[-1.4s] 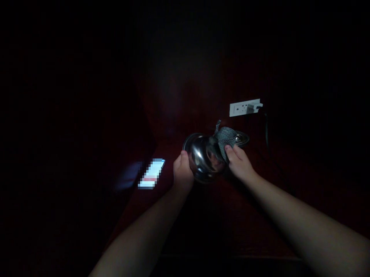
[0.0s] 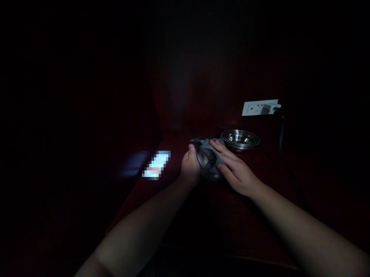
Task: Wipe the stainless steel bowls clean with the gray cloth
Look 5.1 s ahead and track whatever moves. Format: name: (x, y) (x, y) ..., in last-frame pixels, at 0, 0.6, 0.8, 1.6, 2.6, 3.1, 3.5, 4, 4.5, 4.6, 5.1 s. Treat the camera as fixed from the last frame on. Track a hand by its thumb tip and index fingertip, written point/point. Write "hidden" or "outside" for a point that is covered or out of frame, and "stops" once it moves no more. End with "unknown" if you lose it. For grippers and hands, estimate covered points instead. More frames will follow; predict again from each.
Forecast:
stainless steel bowl: (207, 159) (215, 164) (216, 164) (218, 162) (210, 156) (193, 146) (195, 147) (199, 154) (203, 154) stops
gray cloth: (214, 152) (222, 149) (227, 148) (232, 149) (227, 145) (213, 153) (209, 153) (208, 160) (208, 159) stops
left hand: (191, 144)/(203, 147) (199, 147)/(211, 155) (200, 148)/(209, 156) (204, 149)/(211, 159) (188, 145)/(197, 151) (172, 144)/(180, 139) (181, 144)/(187, 139) (184, 147)/(193, 145) (186, 149)/(198, 148) stops
right hand: (218, 167)/(208, 149) (224, 156)/(220, 140) (227, 152)/(224, 140) (233, 145)/(228, 147) (230, 149)/(222, 150) (220, 160)/(209, 153) (215, 166)/(209, 148) (211, 169)/(205, 149) (207, 175)/(205, 149) (207, 174)/(206, 148) (205, 174)/(205, 145)

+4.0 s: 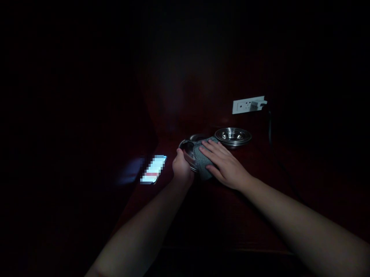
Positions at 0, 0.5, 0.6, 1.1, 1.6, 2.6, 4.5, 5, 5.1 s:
stainless steel bowl: (195, 154) (199, 154) (200, 153) (199, 153) (203, 152) (213, 160) (212, 143) (201, 142) (199, 143)
gray cloth: (204, 159) (204, 158) (204, 157) (202, 156) (203, 153) (221, 153) (225, 178) (220, 160) (219, 158)
left hand: (179, 149)/(189, 146) (182, 150)/(193, 149) (183, 150)/(194, 149) (183, 151)/(196, 149) (193, 153)/(204, 150) (210, 166)/(221, 168) (227, 173)/(231, 157) (222, 168)/(219, 149) (222, 169)/(217, 148)
right hand: (208, 168)/(200, 148) (204, 173)/(200, 148) (204, 173)/(200, 148) (202, 173)/(199, 145) (204, 167)/(198, 148) (223, 149)/(213, 137) (220, 148)/(211, 153) (220, 147)/(209, 149) (219, 148)/(210, 148)

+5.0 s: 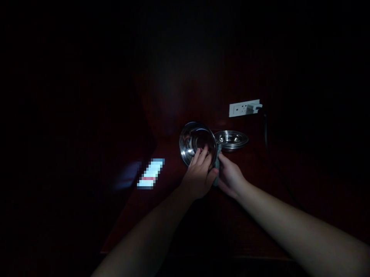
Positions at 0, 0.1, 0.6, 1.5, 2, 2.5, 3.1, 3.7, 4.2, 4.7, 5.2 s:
stainless steel bowl: (198, 145) (196, 146) (193, 150) (206, 154) (213, 158) (204, 158) (204, 161) (206, 165) (208, 169) (207, 166) (206, 165)
gray cloth: (217, 163) (216, 162) (214, 153) (223, 153) hidden hidden (222, 154) (223, 155) (222, 156) (223, 154) (226, 153)
left hand: (219, 171)/(216, 152) (219, 173)/(214, 152) (225, 178)/(217, 152) (219, 177)/(222, 178) (205, 171)/(215, 181) (186, 153)/(196, 156) (186, 151)/(194, 153) (189, 151)/(197, 154) (187, 150)/(199, 155) (187, 152)/(192, 154) (184, 149)/(194, 152)
right hand: (217, 150)/(206, 152) (216, 152)/(207, 151) (214, 154)/(208, 146) (224, 144)/(217, 140) unknown

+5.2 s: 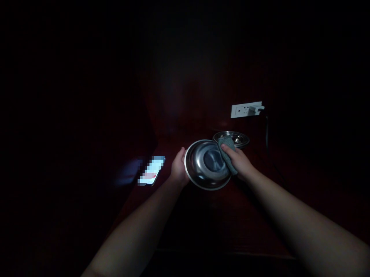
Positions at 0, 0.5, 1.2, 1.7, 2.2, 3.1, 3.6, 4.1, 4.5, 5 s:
gray cloth: (228, 152) (227, 155) (228, 152) (226, 154) (225, 156) (220, 158) (218, 157) (217, 158) (216, 156) (220, 157)
right hand: (222, 145)/(218, 148) (223, 146)/(218, 148) (223, 145)/(220, 148) (223, 146)/(219, 148) (220, 149)/(220, 145) (223, 150)/(223, 138) (219, 151)/(223, 148) (218, 152)/(219, 146) (218, 151)/(218, 144) (222, 148)/(220, 145)

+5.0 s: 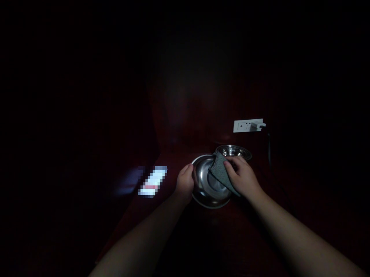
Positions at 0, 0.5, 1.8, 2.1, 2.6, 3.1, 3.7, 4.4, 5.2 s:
gray cloth: (223, 172) (222, 172) (228, 177) (229, 174) (228, 176) (229, 177) (228, 177) (227, 177) (226, 174)

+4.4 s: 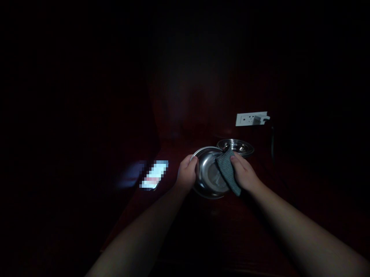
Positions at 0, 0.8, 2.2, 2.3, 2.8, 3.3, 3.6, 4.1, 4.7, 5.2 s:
right hand: (231, 156)/(222, 153) (229, 155)/(226, 155) (221, 161)/(222, 157) (221, 162)/(222, 156) (220, 163)/(220, 157) (223, 159)/(223, 156) (227, 155)/(227, 154) (225, 158)/(226, 156) stops

